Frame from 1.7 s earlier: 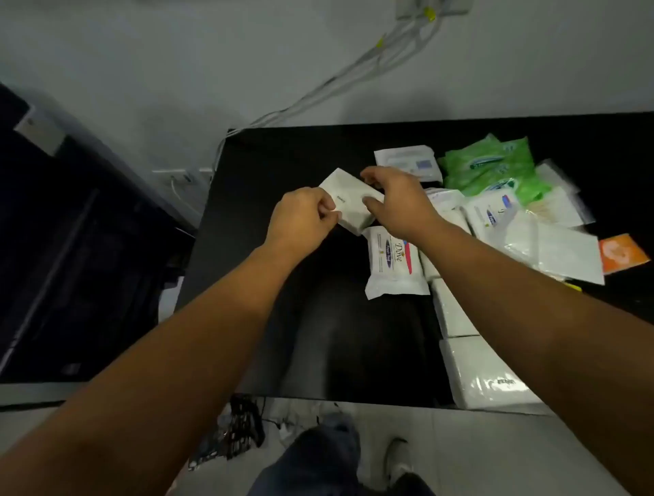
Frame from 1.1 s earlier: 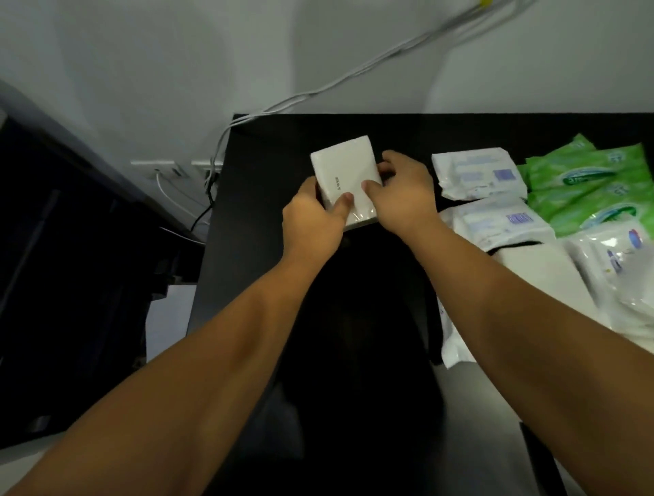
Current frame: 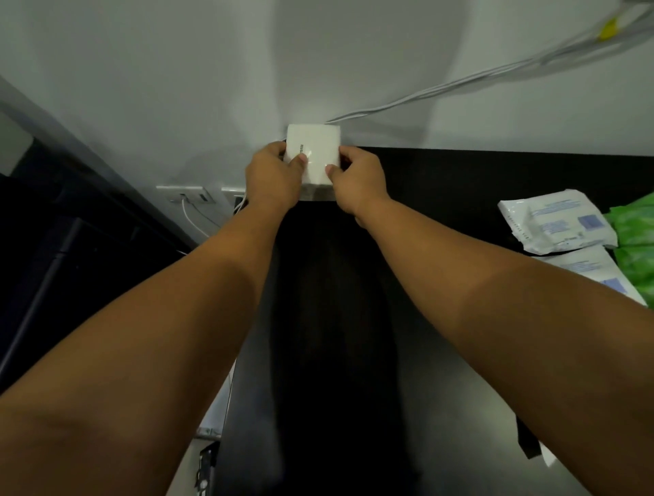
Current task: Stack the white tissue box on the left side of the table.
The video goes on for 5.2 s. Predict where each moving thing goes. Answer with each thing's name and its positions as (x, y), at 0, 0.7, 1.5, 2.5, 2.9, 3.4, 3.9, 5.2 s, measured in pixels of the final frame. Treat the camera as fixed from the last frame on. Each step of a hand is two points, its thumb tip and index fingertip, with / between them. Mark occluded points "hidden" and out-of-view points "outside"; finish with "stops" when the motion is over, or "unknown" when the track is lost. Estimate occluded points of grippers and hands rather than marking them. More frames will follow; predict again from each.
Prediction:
white tissue pack: (313, 159) (334, 159) (339, 177) stops
white tissue pack: (653, 336) (653, 336) (653, 336) (643, 358) outside (590, 263) (382, 170) (336, 139)
left hand: (301, 153)/(289, 144) (325, 158)/(316, 154) (525, 232)/(505, 213) outside outside (588, 296)/(635, 257) (367, 174)/(343, 166) (319, 129)/(322, 143)
right hand: (329, 165)/(333, 150) (351, 164)/(352, 158) (602, 253)/(579, 231) outside outside (620, 263)/(595, 242) (419, 158)/(417, 160) (366, 142)/(359, 158)

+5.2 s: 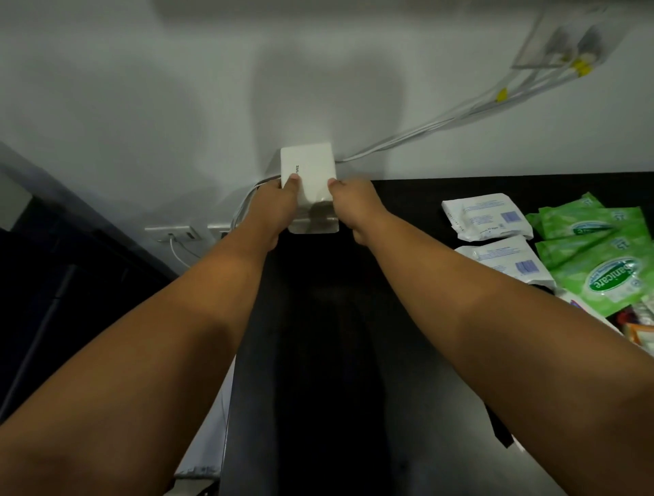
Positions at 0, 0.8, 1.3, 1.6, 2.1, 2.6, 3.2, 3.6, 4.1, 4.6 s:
white tissue pack: (309, 179) (320, 197) stops
white tissue pack: outside outside outside outside outside outside (330, 173) (306, 151) (311, 150) (307, 154)
left hand: (293, 173)/(297, 182) (502, 278)/(478, 260) outside outside outside outside (323, 182)/(301, 178) (291, 150)/(286, 164) (304, 124)/(301, 157) (281, 130)/(302, 159)
right hand: (333, 181)/(329, 193) (552, 297)/(524, 273) outside outside outside outside (365, 182)/(359, 182) (319, 153)/(332, 160) (327, 135)/(326, 157) (340, 148)/(341, 165)

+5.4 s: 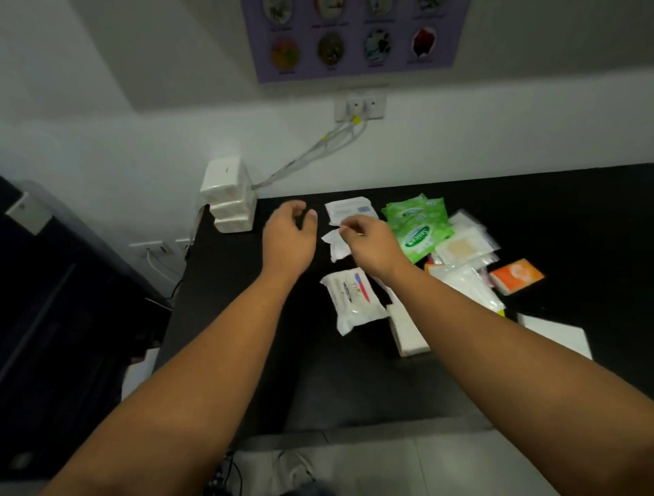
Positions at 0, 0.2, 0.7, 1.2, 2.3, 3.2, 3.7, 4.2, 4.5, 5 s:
white tissue pack: (408, 331) (408, 331) (420, 320) (423, 336) (267, 199) (224, 164) (224, 165) (222, 164) (224, 162) (218, 161)
left hand: (312, 211)/(305, 206) (381, 280)/(370, 269) (422, 338)/(405, 331) (423, 341)/(407, 335) (249, 192)/(242, 182) (207, 153)/(207, 166) (211, 148)/(218, 168) (205, 137)/(214, 164) (210, 141)/(218, 162) (200, 134)/(183, 141)
right hand: (341, 229)/(339, 230) (418, 274)/(416, 269) (463, 343)/(466, 316) (462, 350)/(465, 328) (267, 190)/(269, 189) (222, 153)/(230, 165) (227, 151)/(234, 170) (224, 152)/(239, 167) (223, 153)/(240, 168) (228, 151)/(246, 159)

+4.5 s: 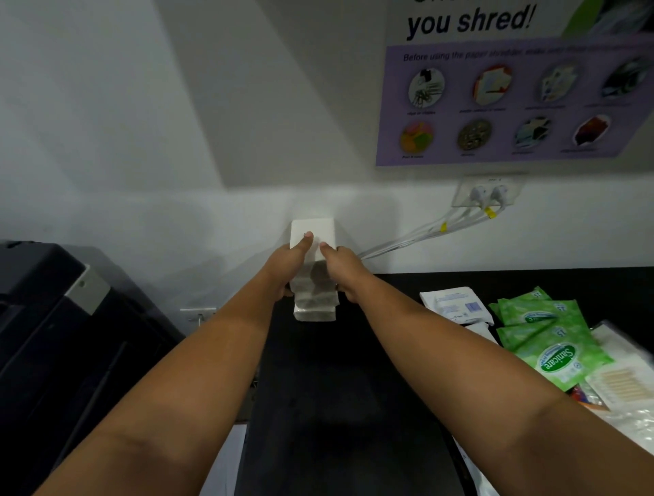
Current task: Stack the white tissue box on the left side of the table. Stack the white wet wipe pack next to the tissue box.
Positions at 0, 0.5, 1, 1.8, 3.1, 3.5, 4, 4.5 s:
white Dove wet wipe pack: (457, 305) (457, 305) (457, 305) (455, 298) (366, 287) (365, 287) (361, 300) (361, 300)
white Dove wet wipe pack: (481, 331) (481, 331) (481, 331) (481, 331) (481, 331) (481, 331) (466, 356) (464, 347)
left hand: (312, 229)/(312, 249) (305, 225)/(277, 224) (420, 279)/(415, 270) (450, 319)/(441, 290) (367, 317)/(357, 300) (372, 314)/(359, 292) (466, 354)/(443, 320) (465, 374)/(448, 329)
right hand: (322, 240)/(331, 251) (336, 246)/(346, 247) (444, 295)/(437, 293) (474, 308)/(465, 290) (381, 311)/(379, 283) (385, 309)/(378, 281) (459, 317)/(449, 304) (480, 343)/(463, 328)

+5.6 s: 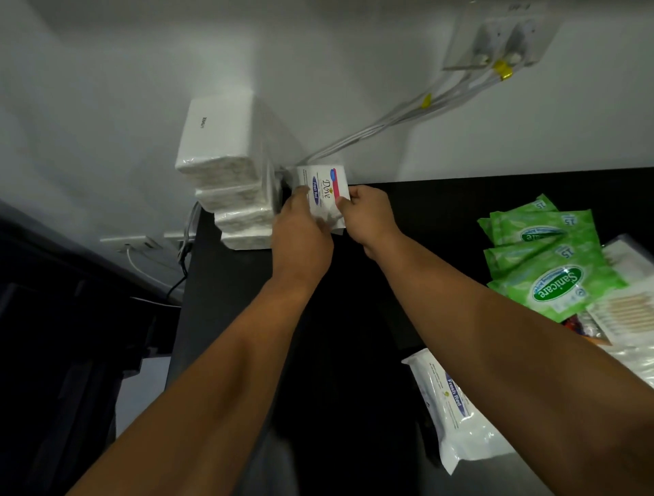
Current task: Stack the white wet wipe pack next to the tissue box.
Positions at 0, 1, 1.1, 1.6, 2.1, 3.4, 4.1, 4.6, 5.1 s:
white Dove wet wipe pack: (322, 192) (322, 194) (319, 210) stops
white Dove wet wipe pack: (455, 409) (455, 409) (455, 409) (462, 394) (454, 372) (323, 174) (326, 179) (318, 185) (307, 191)
left hand: (315, 221)/(310, 191) (343, 240)/(340, 212) (363, 256)/(357, 225) (497, 414)/(421, 331) (472, 409)/(439, 336) (328, 206)/(313, 179) (320, 191)/(316, 168) (170, 120)/(185, 150) (188, 124)/(236, 147)
right hand: (339, 200)/(336, 193) (375, 217)/(370, 201) (389, 236)/(376, 216) (477, 365)/(452, 326) (467, 370)/(461, 291) (339, 183)/(332, 178) (337, 188)/(331, 181) (327, 182)/(327, 187) (314, 160)/(325, 159)

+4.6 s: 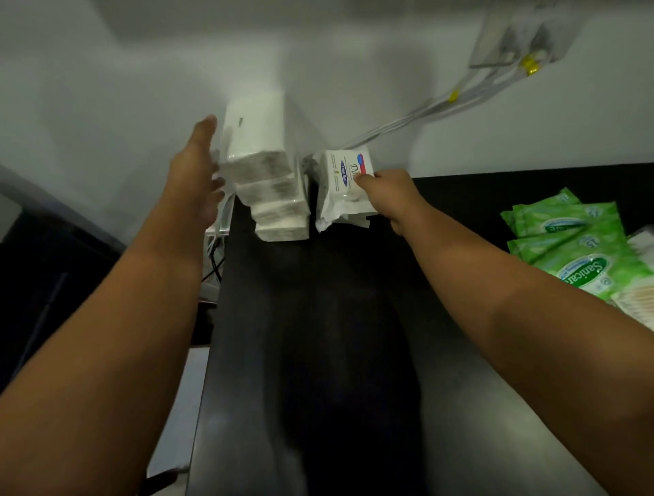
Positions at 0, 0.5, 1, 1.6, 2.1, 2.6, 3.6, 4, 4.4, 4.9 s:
white Dove wet wipe pack: (553, 326) (553, 326) (553, 326) (553, 326) (553, 326) (553, 326) (470, 280) (366, 168) (349, 163) (348, 164)
left hand: (219, 119)/(227, 147) (234, 122)/(273, 144) (233, 126)/(275, 150) (210, 111)/(264, 151) (246, 85)/(224, 78) (536, 287)/(508, 256) (499, 289)/(463, 246) (359, 193)/(338, 160) (354, 195)/(335, 169) (354, 195)/(331, 153)
right hand: (357, 176)/(356, 181) (348, 154)/(357, 154) (290, 139)/(271, 171) (299, 117)/(284, 143) (344, 121)/(338, 147) (563, 258)/(552, 246) (491, 287)/(476, 270) (386, 178)/(376, 179) (365, 168)/(363, 171) (364, 175)/(359, 173)

